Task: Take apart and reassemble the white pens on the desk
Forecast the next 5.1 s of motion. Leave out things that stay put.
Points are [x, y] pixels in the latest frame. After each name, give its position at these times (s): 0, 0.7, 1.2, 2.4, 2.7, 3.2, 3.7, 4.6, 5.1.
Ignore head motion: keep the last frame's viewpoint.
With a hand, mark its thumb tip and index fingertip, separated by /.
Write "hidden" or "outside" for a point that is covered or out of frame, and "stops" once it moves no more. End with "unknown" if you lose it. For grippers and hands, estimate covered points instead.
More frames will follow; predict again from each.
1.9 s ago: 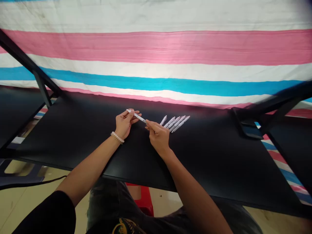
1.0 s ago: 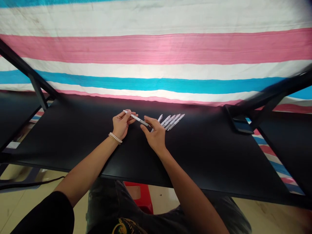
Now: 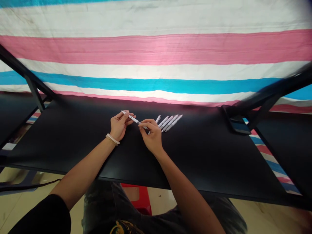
white retractable pen: [135, 120] [124, 113] [132, 119] [134, 119] [133, 120] [123, 126] [123, 127] [142, 127] [141, 126]
white retractable pen: [157, 120] [157, 120] [157, 120] [157, 120] [157, 120] [157, 120] [157, 120] [144, 128] [143, 127]
white retractable pen: [163, 122] [163, 122] [163, 122] [163, 122] [163, 122] [163, 122] [163, 122] [146, 129] [145, 129]
white retractable pen: [166, 122] [166, 122] [166, 122] [166, 122] [166, 122] [166, 122] [166, 122] [148, 130] [146, 130]
white retractable pen: [170, 123] [170, 123] [170, 123] [170, 123] [170, 123] [170, 123] [170, 123] [150, 123] [147, 131]
white retractable pen: [174, 123] [174, 123] [174, 123] [174, 123] [174, 123] [174, 123] [174, 123] [154, 122] [151, 128]
left hand: [129, 111]/[129, 111] [120, 108]/[121, 109] [125, 110]/[127, 111] [128, 111]/[128, 112] [128, 110]/[128, 110] [120, 110]/[120, 119] [121, 108]/[124, 117] [150, 146]/[149, 122] [150, 147]/[148, 120]
right hand: [140, 126]/[139, 121] [148, 123]/[143, 119] [144, 126]/[139, 121] [144, 124]/[145, 121] [142, 125]/[143, 122] [141, 125]/[143, 123] [143, 125]/[144, 123] [150, 122]/[153, 114] [148, 121]/[149, 112]

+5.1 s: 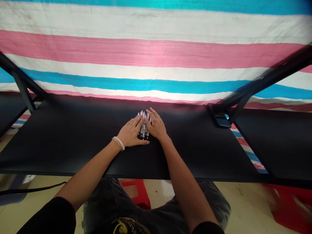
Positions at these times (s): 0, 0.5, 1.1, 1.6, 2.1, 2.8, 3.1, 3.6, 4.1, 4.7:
white retractable pen: [139, 124] [137, 121] [136, 121] [136, 122] [137, 131] stops
white retractable pen: [141, 124] [140, 121] [138, 120] [139, 126] [139, 131] stops
white retractable pen: [145, 127] [146, 129] [148, 132] stops
white retractable pen: [147, 127] [148, 132] [151, 134] [151, 130] [151, 138] stops
white retractable pen: [149, 125] [150, 134] [151, 136] [150, 131] [154, 127] [136, 119] [137, 117] [136, 117] stops
left hand: [149, 143]/[146, 118] [150, 145]/[146, 122] [150, 146]/[146, 123] [150, 148]/[148, 123] [138, 119]/[139, 117] [127, 109]/[128, 109] [127, 110]/[129, 110] [126, 110]/[127, 111] [125, 110]/[126, 111] [124, 109]/[125, 110]
right hand: [146, 119]/[146, 110] [145, 121]/[142, 112] [146, 121]/[141, 115] [150, 124]/[151, 117] [152, 129]/[152, 129] [142, 123]/[139, 125] [143, 122]/[140, 127] [143, 123]/[141, 119] [143, 123]/[142, 120] [146, 122]/[140, 119]

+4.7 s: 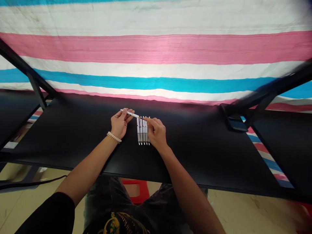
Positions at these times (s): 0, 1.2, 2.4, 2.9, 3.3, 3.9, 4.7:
white retractable pen: [136, 116] [138, 117] [136, 117] [124, 123] [125, 127] [125, 128] [164, 116]
left hand: [126, 108]/[128, 110] [129, 109]/[130, 111] [128, 108]/[130, 109] [123, 106]/[125, 110] [121, 108]/[123, 115] [122, 108]/[124, 115] [140, 118]/[141, 113]
right hand: [149, 122]/[143, 119] [146, 122]/[146, 119] [144, 123]/[144, 120] [145, 124]/[143, 125] [146, 122]/[144, 127] [145, 123]/[145, 127] [164, 119]/[163, 116]

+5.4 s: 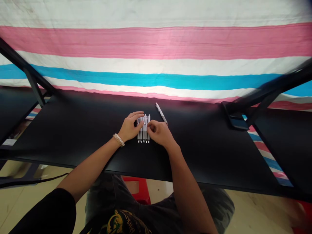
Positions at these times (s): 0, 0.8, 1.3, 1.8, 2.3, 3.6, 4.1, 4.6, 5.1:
white retractable pen: [149, 129] [142, 121] [139, 115] [139, 114] [140, 116] [141, 117] [139, 115] stops
left hand: [143, 121]/[146, 116] [137, 112]/[140, 112] [132, 107]/[132, 107] [130, 107]/[130, 106] [133, 108]/[132, 108] [136, 110]/[136, 110] [132, 108]/[132, 108] stops
right hand: [149, 127]/[148, 128] [146, 123]/[145, 121] [146, 120]/[145, 119] [147, 120]/[146, 116] [144, 122]/[145, 113] [147, 119]/[145, 121] stops

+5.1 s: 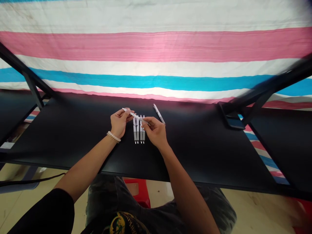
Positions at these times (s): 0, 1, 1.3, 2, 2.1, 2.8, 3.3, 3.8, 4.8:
white retractable pen: [144, 131] [144, 131] [144, 131] [144, 131] [144, 131] [146, 129] [139, 119] [137, 116] [135, 115]
white retractable pen: [136, 116] [123, 124] [123, 125] [152, 114] [154, 115] [151, 113] stops
left hand: [130, 109]/[130, 109] [116, 105]/[117, 117] [117, 106]/[116, 116] [136, 115]/[142, 111] [138, 117]/[143, 114] [136, 114]/[138, 118] [135, 112]/[135, 112] [130, 109]/[131, 108] [128, 108]/[128, 109]
right hand: [143, 121]/[142, 121] [144, 121]/[144, 120] [144, 121]/[144, 121] [153, 121]/[150, 119] [156, 121]/[154, 119] [146, 130]/[146, 130] [143, 122]/[145, 122] [144, 121]/[141, 119] [144, 120]/[142, 117]

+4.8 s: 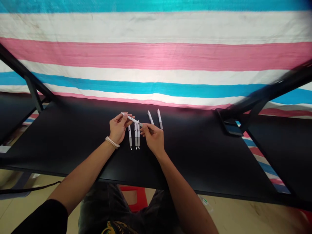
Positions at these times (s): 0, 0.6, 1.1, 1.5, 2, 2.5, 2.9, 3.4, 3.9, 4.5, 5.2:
white retractable pen: [135, 121] [130, 118] [131, 119] [135, 122] [136, 123] [134, 121] [133, 121] [134, 123] [119, 126] [118, 128] [143, 119]
left hand: [127, 113]/[128, 113] [122, 111]/[122, 113] [124, 113]/[125, 114] [130, 115]/[130, 115] [130, 114]/[130, 115] [127, 113]/[127, 114] [127, 112]/[127, 114] [127, 113]/[127, 115] [113, 109]/[116, 113] [111, 111]/[114, 115] [123, 112]/[134, 112]
right hand: [144, 125]/[141, 122] [145, 127]/[140, 122] [144, 128]/[138, 123] [140, 128]/[139, 126] [140, 127]/[140, 123] [142, 127]/[141, 125] [141, 127]/[140, 125] [141, 128]/[139, 128] [143, 125]/[142, 128] [142, 127]/[142, 131] [143, 128]/[141, 125]

